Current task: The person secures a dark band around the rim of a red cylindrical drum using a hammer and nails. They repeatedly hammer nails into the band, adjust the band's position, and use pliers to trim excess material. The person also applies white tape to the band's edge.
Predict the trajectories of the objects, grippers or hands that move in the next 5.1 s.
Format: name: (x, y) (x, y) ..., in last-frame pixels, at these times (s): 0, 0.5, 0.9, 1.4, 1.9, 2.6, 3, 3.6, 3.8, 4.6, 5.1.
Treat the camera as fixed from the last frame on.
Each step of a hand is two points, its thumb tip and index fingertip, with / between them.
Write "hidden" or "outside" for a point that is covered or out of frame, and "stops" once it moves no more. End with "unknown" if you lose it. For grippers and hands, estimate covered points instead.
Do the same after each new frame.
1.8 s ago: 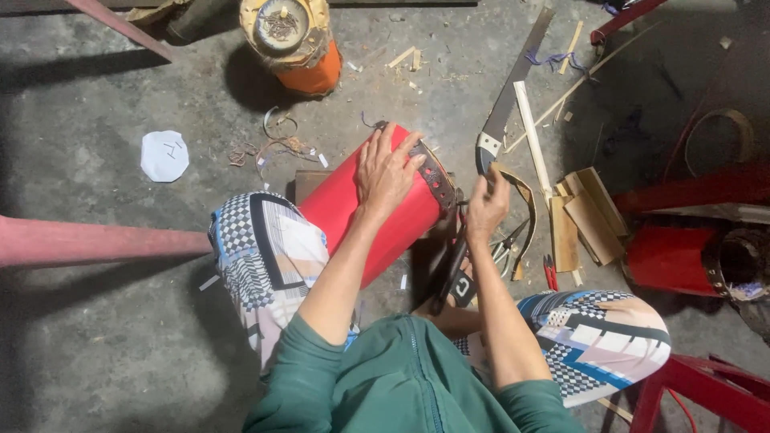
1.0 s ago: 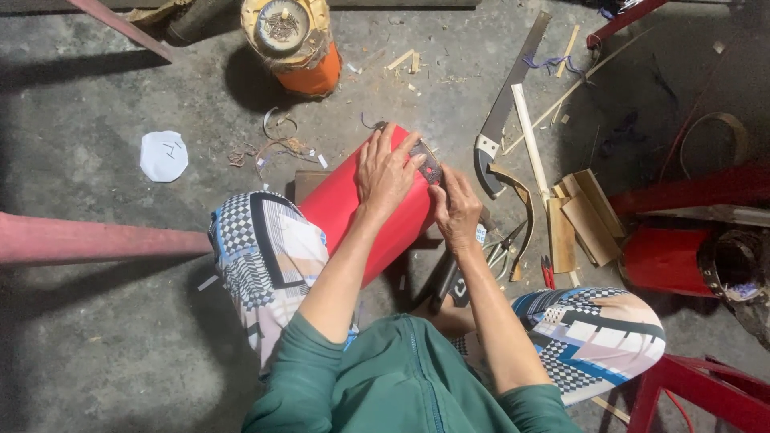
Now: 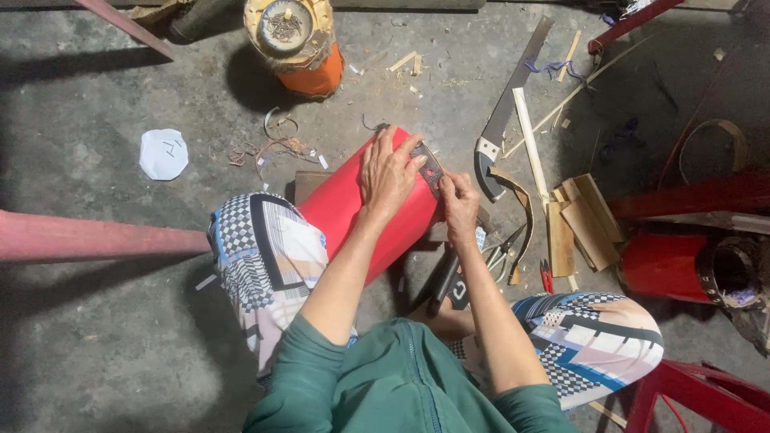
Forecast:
dark perforated band: (432, 172) (435, 179) (434, 178) (434, 178) (431, 172) (437, 179) (437, 179) (426, 167) (427, 164) (444, 211) (443, 212)
claw hammer: (446, 277) (446, 277) (446, 277) (446, 277) (446, 277) (448, 273) (461, 260) (467, 184) (464, 180) (472, 230) (472, 229)
left hand: (423, 158)/(418, 137) (421, 156)/(417, 136) (421, 156)/(419, 136) (419, 155)/(417, 136) (420, 156)/(408, 125) (421, 158)/(418, 137) (420, 157)/(416, 135) (415, 152)/(413, 131) (418, 152)/(416, 129) (445, 192)/(450, 177) (445, 190)/(447, 181)
right hand: (441, 178)/(439, 170) (481, 181)/(468, 173) (440, 210)/(456, 191) (433, 212)/(448, 195) (435, 185)/(441, 170) (455, 231)/(477, 229) (467, 233)/(480, 231) (438, 161)/(461, 156) (433, 161)/(456, 154) (450, 198)/(473, 204) (449, 198)/(473, 204)

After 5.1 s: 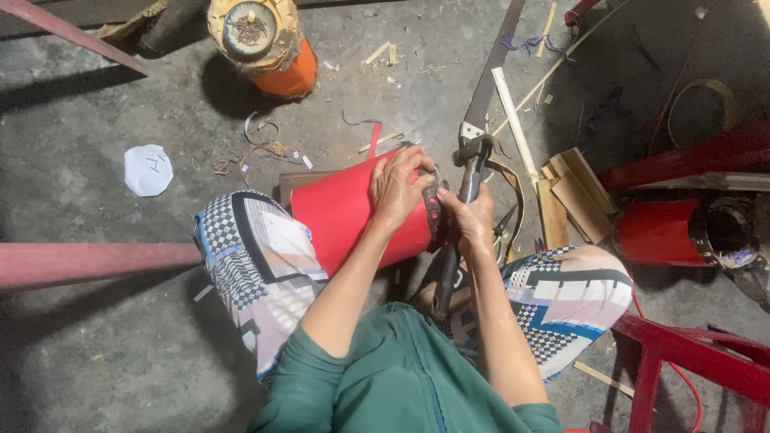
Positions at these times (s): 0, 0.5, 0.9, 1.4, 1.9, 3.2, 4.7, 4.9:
claw hammer: (461, 216) (464, 216) (503, 219) (500, 216) (511, 199) (520, 208) (496, 227) (496, 227)
red-handled pliers: hidden hidden hidden hidden hidden hidden (457, 198) (472, 185)
right hand: (436, 188)/(460, 192) (444, 187)/(461, 192) (472, 177)/(482, 172) (466, 169)/(468, 162) (488, 162)/(499, 126) (508, 168)/(511, 160) (464, 211)/(467, 211) (468, 197)/(468, 198)

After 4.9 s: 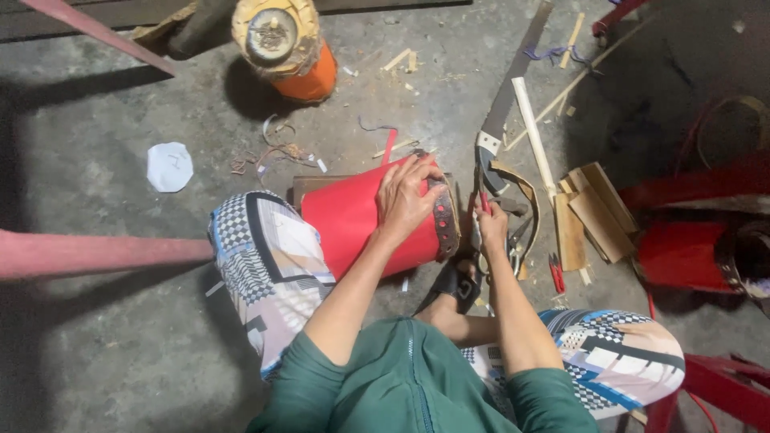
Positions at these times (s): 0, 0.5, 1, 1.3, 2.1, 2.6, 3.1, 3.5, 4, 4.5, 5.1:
red-handled pliers: (484, 196) (524, 188) (484, 200) (489, 190) (487, 188) (473, 195) (469, 204) (479, 190) (472, 198) (512, 177) (525, 206)
right hand: (480, 208)/(479, 209) (505, 209)/(516, 195) (466, 229)/(480, 204) (479, 220)/(493, 192) (462, 206)/(500, 175) (458, 217)/(487, 175) (439, 219)/(469, 179) (458, 214)/(493, 170) (443, 219)/(466, 180) (476, 202)/(522, 158) (495, 226)/(533, 191)

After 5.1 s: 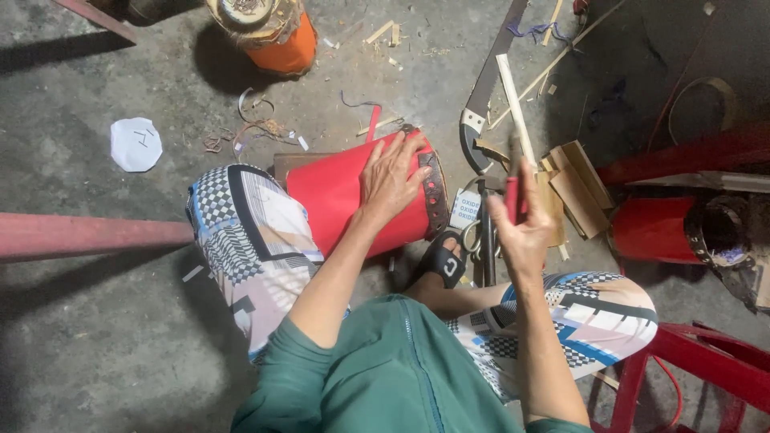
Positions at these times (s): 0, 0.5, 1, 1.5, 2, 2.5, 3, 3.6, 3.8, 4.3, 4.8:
dark perforated band: (434, 191) (434, 190) (433, 191) (435, 195) (437, 194) (435, 179) (431, 176) (434, 174) (426, 176) (421, 200) (427, 190)
red-handled pliers: (515, 180) (485, 182) (489, 177) (471, 206) (463, 199) hidden hidden (467, 209) stops
left hand: (429, 171)/(425, 146) (431, 160)/(423, 149) (428, 157)/(423, 146) (429, 158)/(424, 144) (431, 161)/(419, 127) (432, 159)/(418, 126) (400, 131)/(410, 129) (436, 168)/(418, 135) (430, 170)/(409, 134) (426, 168)/(408, 134) (429, 162)/(406, 131)
right hand: (487, 200)/(524, 163) (472, 205)/(499, 165) (475, 201)/(503, 169) (455, 216)/(478, 206) (458, 204)/(481, 193) (425, 181)/(434, 149) (422, 184)/(432, 150) (430, 181)/(437, 151) (423, 181)/(429, 149) (443, 207)/(439, 208) (414, 216)/(447, 190)

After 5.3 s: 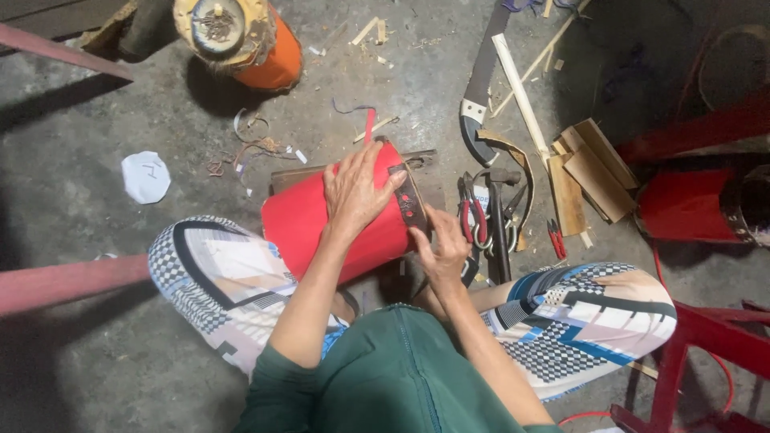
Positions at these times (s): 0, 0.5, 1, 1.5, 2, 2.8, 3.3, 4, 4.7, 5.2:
red cylindrical drum: (343, 215) (347, 214) (343, 216) (343, 215) (345, 207) (340, 182) (337, 178) (356, 205) (368, 221) (370, 220)
dark perforated band: (409, 202) (415, 205) (410, 195) (408, 192) (412, 201) (406, 180) (401, 164) (412, 185) (422, 210) (424, 212)
left hand: (404, 173)/(381, 144) (406, 172)/(382, 143) (406, 170)/(382, 143) (404, 170)/(384, 143) (404, 169)/(382, 142) (407, 160)/(380, 128) (403, 146)/(379, 125) (402, 149)/(380, 129) (411, 173)/(384, 131) (415, 173)/(394, 137)
right hand: (409, 227)/(425, 206) (418, 254)/(429, 224) (403, 214)/(420, 186) (403, 209)/(416, 182) (481, 158)/(483, 149) (427, 65)/(426, 66) (408, 46)/(406, 46) (421, 72)/(424, 72) (402, 110)/(405, 114) (408, 113)/(411, 114)

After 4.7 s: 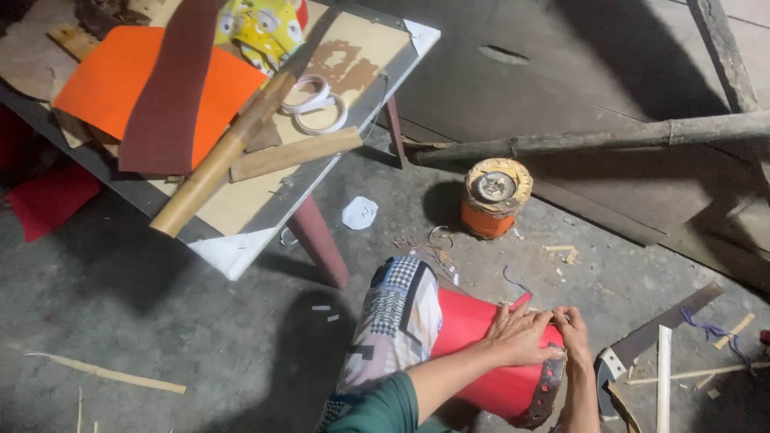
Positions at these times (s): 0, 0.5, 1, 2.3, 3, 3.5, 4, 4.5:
red cylindrical drum: (496, 357) (495, 358) (490, 346) (494, 344) stops
dark perforated band: (546, 387) (546, 390) (550, 386) (551, 375) stops
left hand: (563, 353)/(555, 310) (565, 356)/(557, 320) (566, 354)/(558, 322) (560, 336)/(567, 333) (556, 339)/(552, 327) (557, 338)/(557, 320) (560, 340)/(556, 323) (563, 340)/(558, 321)
right hand: (555, 310)/(556, 315) (555, 315)/(558, 318) (602, 368)/(605, 368) (555, 353)/(567, 354) (555, 351)/(565, 354) (555, 350)/(569, 350) stops

